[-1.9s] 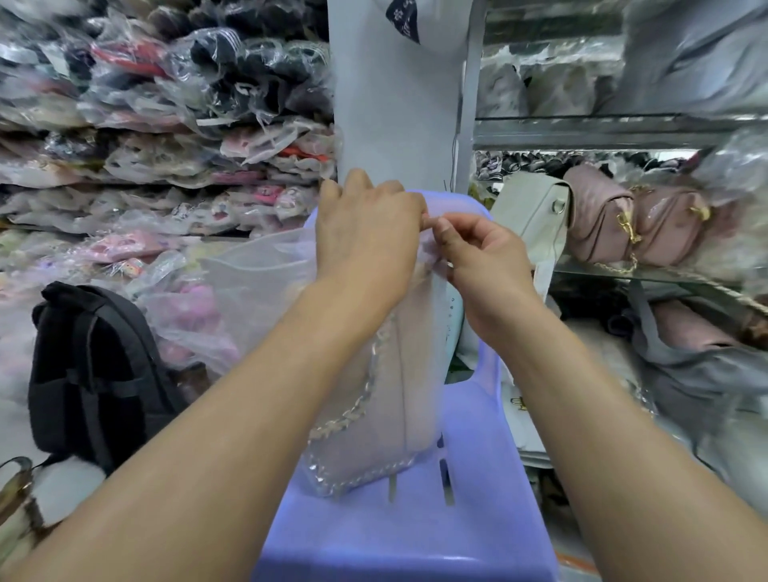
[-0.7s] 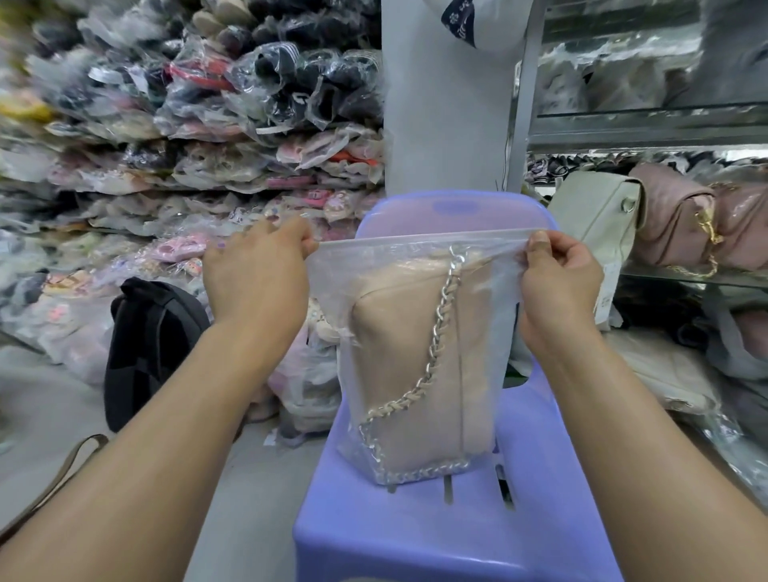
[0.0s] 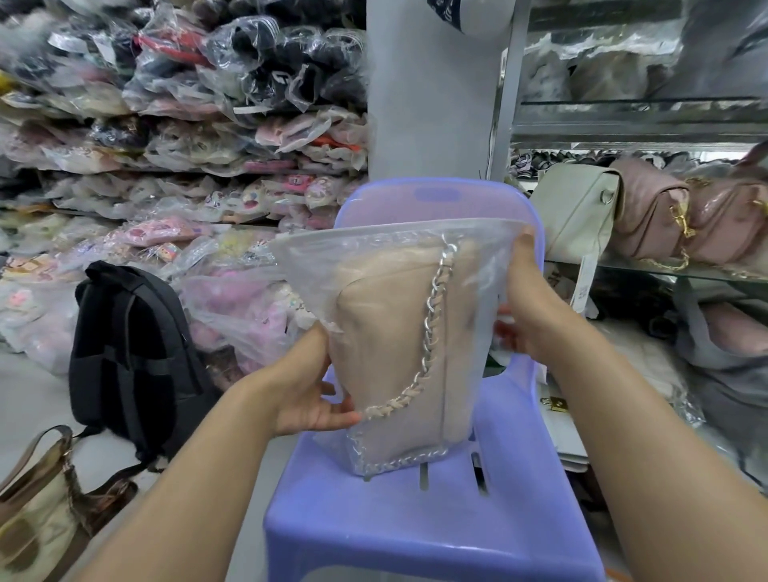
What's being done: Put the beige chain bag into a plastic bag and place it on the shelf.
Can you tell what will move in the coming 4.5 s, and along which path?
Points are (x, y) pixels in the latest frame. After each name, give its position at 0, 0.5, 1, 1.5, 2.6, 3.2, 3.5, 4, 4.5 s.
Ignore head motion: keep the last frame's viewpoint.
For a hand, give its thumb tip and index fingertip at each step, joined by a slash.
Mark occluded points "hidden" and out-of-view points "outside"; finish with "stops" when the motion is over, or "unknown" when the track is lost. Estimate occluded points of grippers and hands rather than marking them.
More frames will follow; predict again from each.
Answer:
beige chain handbag in frosted plastic bag: (406, 350) (434, 310) (416, 307) (446, 288) outside outside outside outside outside
left hand: (346, 329)/(366, 367) (374, 291)/(399, 310) (400, 326)/(304, 307) (411, 302)/(386, 292) (680, 38)/(603, 69) (626, 53)/(610, 73) (678, 4)/(650, 35) (685, 28)/(648, 46) (669, 31)/(651, 38)
right hand: (526, 227)/(483, 271) (567, 213)/(462, 243) (504, 283)/(491, 269) (541, 252)/(510, 265) outside outside outside (703, 4)/outside (717, 28)/outside

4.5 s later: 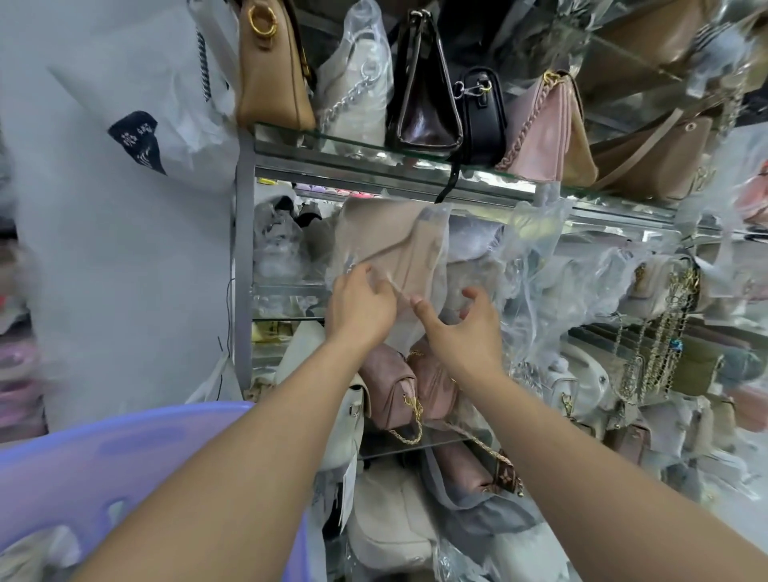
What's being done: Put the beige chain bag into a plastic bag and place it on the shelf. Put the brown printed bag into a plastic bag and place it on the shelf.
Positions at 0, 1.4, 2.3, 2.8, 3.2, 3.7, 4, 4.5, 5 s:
left hand: (381, 274)/(367, 264) (406, 302)/(367, 245) (377, 478)/(385, 478) outside outside unknown
right hand: (414, 295)/(462, 286) (410, 359)/(431, 311) (415, 465)/(414, 461) outside outside unknown

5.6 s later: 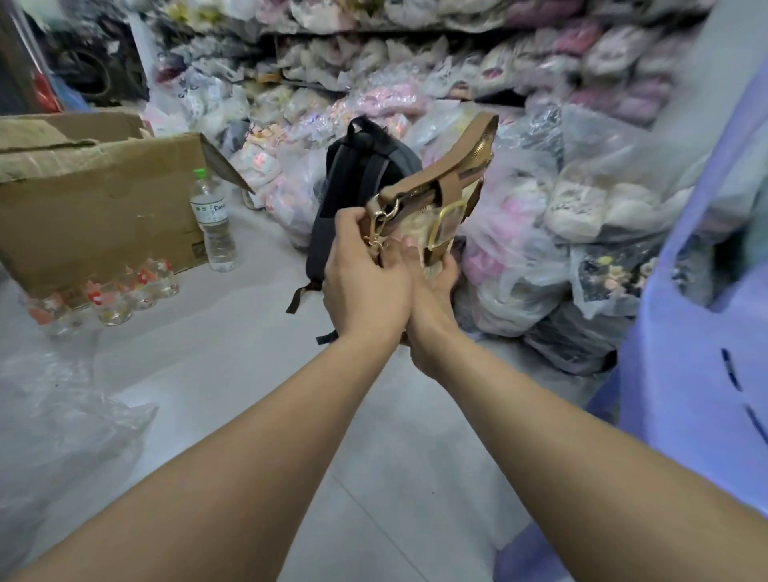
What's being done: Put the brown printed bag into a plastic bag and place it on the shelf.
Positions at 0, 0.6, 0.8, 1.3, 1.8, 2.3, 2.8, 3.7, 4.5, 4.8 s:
brown and cream printed handbag: (426, 222) outside outside (756, 320) (720, 314) stops
left hand: (391, 232)/(374, 216) outside outside outside outside outside outside outside outside outside
right hand: (398, 228)/(431, 237) outside outside outside outside outside outside outside unknown

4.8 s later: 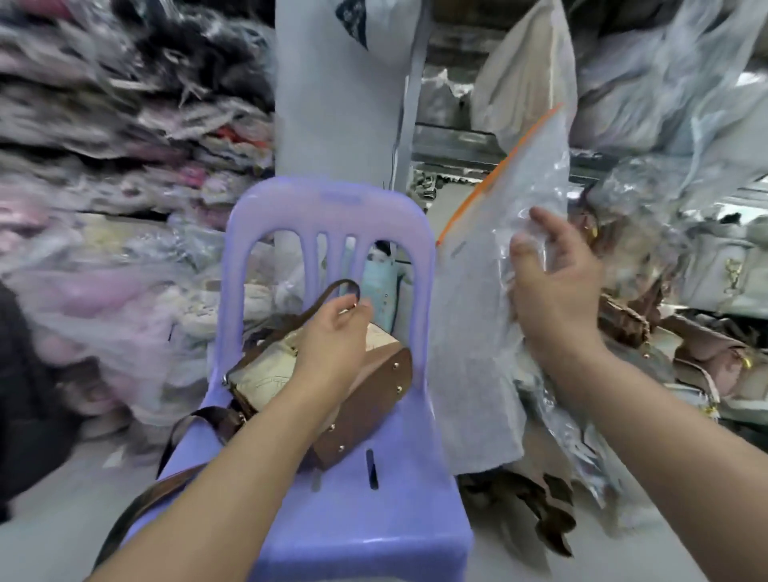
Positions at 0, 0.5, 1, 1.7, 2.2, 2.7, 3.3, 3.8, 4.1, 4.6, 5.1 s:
brown and cream printed handbag: (330, 390) (330, 390) (330, 390) (330, 390) (330, 390) (330, 390) (330, 390) (330, 390) (331, 380) (330, 363) (366, 372)
clear plastic bag with orange zip: (492, 306) (370, 393) (352, 291) (375, 426) (377, 455) (394, 455) (406, 395) (474, 324) (478, 363) (448, 338) (444, 291)
left hand: (365, 300)/(363, 297) (324, 257)/(381, 271) (345, 262)/(316, 208) (342, 349)/(311, 339) (323, 334)/(337, 340) (364, 351)/(366, 377) (307, 348)/(308, 371) (318, 322)/(323, 338) (318, 347)/(261, 337) (323, 373)/(275, 353) (295, 265)/(291, 271)
right hand: (515, 233)/(524, 207) (366, 248)/(356, 218) (398, 257)/(410, 242) (379, 344)/(392, 320) (332, 324)/(342, 333) (377, 331)/(365, 322) (448, 279)/(422, 266) (385, 319)/(357, 272) (392, 410)/(411, 349) (394, 314)/(388, 326) (405, 298)/(408, 301)

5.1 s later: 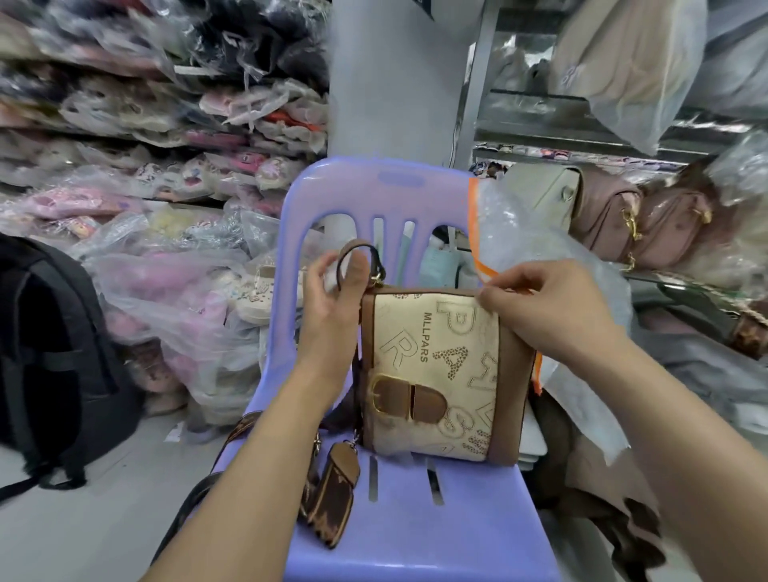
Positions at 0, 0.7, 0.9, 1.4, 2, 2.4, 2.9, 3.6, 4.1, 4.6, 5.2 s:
clear plastic bag with orange zip: (552, 282) (481, 177) (489, 173) (467, 190) (464, 206) (456, 216) (452, 204) (436, 232) (438, 215) (453, 220) (461, 194)
left hand: (362, 248)/(352, 257) (383, 255)/(351, 211) (365, 236)/(363, 237) (328, 267)/(333, 251) (308, 300)/(324, 288) (318, 267)/(311, 268) (320, 294)/(321, 288) (332, 311)/(352, 309) (393, 325)/(346, 289) (387, 315)/(357, 273) (385, 318)/(363, 319)
right hand: (481, 290)/(485, 293) (487, 289)/(471, 287) (510, 279)/(493, 272) (524, 235)/(516, 278) (513, 284)/(507, 276) (509, 273)/(507, 288) (505, 292)/(528, 283) (521, 312)/(523, 303) (507, 295)/(522, 293) (512, 294)/(523, 286) (517, 296)/(527, 315)

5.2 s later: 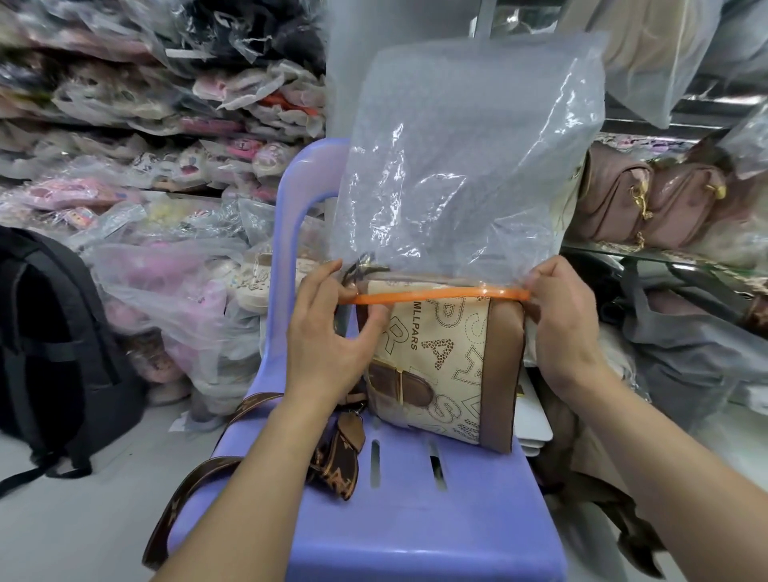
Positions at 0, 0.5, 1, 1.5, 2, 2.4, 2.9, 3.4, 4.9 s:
brown and cream printed handbag: (434, 360) (440, 359) (433, 358) (414, 353) (415, 353) (413, 356) (415, 349) (400, 341) (411, 345)
clear plastic bag with orange zip: (462, 168) (457, 169) (424, 180) (404, 190) (440, 205) (437, 203) (440, 202) (429, 198) (396, 207)
left hand: (384, 301)/(361, 302) (396, 311)/(377, 291) (404, 324)/(392, 315) (390, 327)/(355, 323) (413, 343)/(355, 277) (385, 299)/(367, 296) (403, 357)/(342, 263) (394, 346)/(374, 299) (374, 347)/(343, 334)
right hand: (521, 275)/(532, 294) (509, 302)/(534, 282) (514, 310)/(527, 283) (486, 304)/(495, 293) (507, 344)/(501, 331) (466, 325)/(510, 280) (460, 318)/(510, 287) (430, 341)/(431, 331) (436, 344)/(500, 294)

